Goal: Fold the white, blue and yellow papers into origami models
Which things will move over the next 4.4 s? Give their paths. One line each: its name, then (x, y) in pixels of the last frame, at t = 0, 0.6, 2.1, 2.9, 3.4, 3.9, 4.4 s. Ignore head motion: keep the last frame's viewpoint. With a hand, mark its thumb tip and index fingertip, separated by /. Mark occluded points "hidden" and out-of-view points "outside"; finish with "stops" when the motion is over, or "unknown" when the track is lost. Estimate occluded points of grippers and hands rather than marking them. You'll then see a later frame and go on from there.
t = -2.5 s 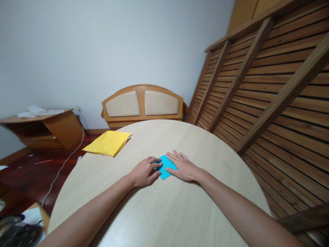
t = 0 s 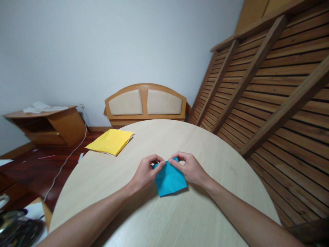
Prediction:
blue origami paper: (170, 177) (170, 178) (171, 182) (167, 175) (169, 173) (172, 180) (173, 184)
left hand: (167, 161)/(165, 165) (168, 161)/(165, 166) (169, 164)/(166, 170) (163, 156)/(159, 163) (165, 159)/(157, 164) (166, 164)/(161, 169) (168, 165)/(160, 172)
right hand: (169, 161)/(169, 162) (168, 161)/(168, 164) (170, 160)/(169, 168) (170, 161)/(171, 167) (175, 158)/(180, 164) (171, 164)/(172, 168) (171, 166)/(171, 169)

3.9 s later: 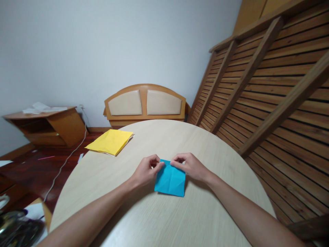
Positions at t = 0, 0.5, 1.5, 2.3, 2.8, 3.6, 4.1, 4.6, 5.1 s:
blue origami paper: (171, 178) (173, 181) (171, 175) (176, 169) (179, 163) (169, 159) (168, 160) (167, 160) (169, 153)
left hand: (165, 163)/(160, 167) (167, 163)/(160, 171) (163, 160)/(158, 168) (167, 164)/(164, 170) (168, 167)/(166, 173) (164, 158)/(161, 164) (166, 161)/(164, 161) (165, 161)/(164, 160) (155, 151)/(153, 154)
right hand: (170, 163)/(171, 167) (170, 165)/(170, 168) (178, 157)/(179, 161) (175, 153)/(173, 156) (179, 147)/(178, 151) (164, 170)/(164, 157) (165, 168)/(164, 156) (169, 165)/(165, 156) (183, 145)/(182, 145)

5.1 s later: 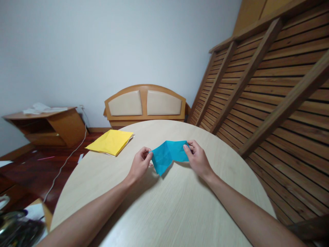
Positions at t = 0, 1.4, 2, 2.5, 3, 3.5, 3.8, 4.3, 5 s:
blue origami paper: (169, 153) (167, 153) (167, 158) (166, 160) (165, 159) (165, 160) (164, 159) (160, 154) (162, 146)
left hand: (155, 151)/(153, 154) (148, 150)/(147, 147) (154, 164)/(158, 158) (165, 174)/(168, 168) (165, 172)/(167, 171) (162, 167)/(162, 168) (163, 168)/(168, 167) (166, 167)/(168, 160) (162, 151)/(165, 148)
right hand: (183, 145)/(182, 146) (181, 150)/(182, 142) (182, 163)/(178, 163) (180, 174)/(170, 166) (178, 167)/(177, 169) (178, 158)/(176, 156) (177, 158)/(175, 155) (169, 154)/(166, 149) (163, 150)/(164, 140)

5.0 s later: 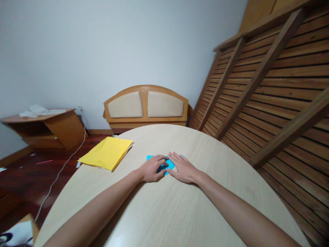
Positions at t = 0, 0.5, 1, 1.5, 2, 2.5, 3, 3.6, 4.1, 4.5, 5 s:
left hand: (166, 172)/(169, 167) (167, 171)/(170, 158) (168, 171)/(169, 160) (168, 173)/(169, 160) (167, 176)/(170, 166) (166, 179)/(170, 166) (166, 177)/(168, 167) (166, 176)/(168, 166) (165, 176)/(165, 164) (162, 172)/(165, 167) (163, 167)/(163, 167)
right hand: (166, 170)/(167, 155) (172, 160)/(174, 150) (183, 153)/(184, 145) (173, 158)/(176, 148) (171, 165)/(168, 161) (170, 172)/(166, 165) (171, 172)/(167, 164) (171, 173)/(166, 166) (173, 167)/(171, 162) (174, 167)/(171, 162) (173, 169)/(171, 164)

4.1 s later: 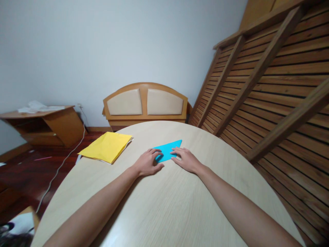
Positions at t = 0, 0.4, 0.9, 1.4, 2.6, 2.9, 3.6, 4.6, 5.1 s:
left hand: (163, 166)/(163, 156) (161, 162)/(163, 158) (161, 158)/(161, 158) (162, 161)/(160, 158) (155, 155)/(158, 155) (149, 152)/(153, 152) (157, 156)/(159, 151) (163, 159)/(166, 154) (164, 162)/(167, 156)
right hand: (171, 158)/(169, 154) (172, 158)/(170, 154) (171, 160)/(169, 156) (171, 160)/(170, 159) (172, 159)/(166, 159) (170, 162)/(166, 159) (169, 167)/(166, 156) (155, 192)/(161, 163) (156, 202)/(162, 168)

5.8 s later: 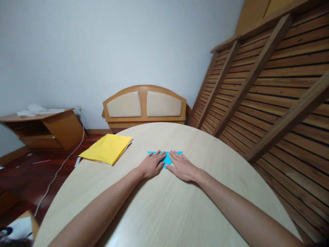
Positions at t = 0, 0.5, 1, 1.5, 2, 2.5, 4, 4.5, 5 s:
blue origami paper: (166, 158) (166, 158) (166, 157) (169, 155) (166, 165) (167, 163) (174, 155) (171, 159) (167, 157)
left hand: (165, 163)/(168, 155) (149, 153)/(148, 145) (161, 160)/(161, 152) (165, 161)/(168, 159) (164, 163)/(169, 159) (165, 165)/(169, 160) (164, 174)/(163, 177) (167, 166)/(171, 158) (161, 162)/(164, 154)
right hand: (166, 165)/(169, 153) (163, 173)/(162, 158) (166, 172)/(164, 156) (166, 169)/(168, 156) (167, 166)/(166, 162) (166, 170)/(169, 153) unknown

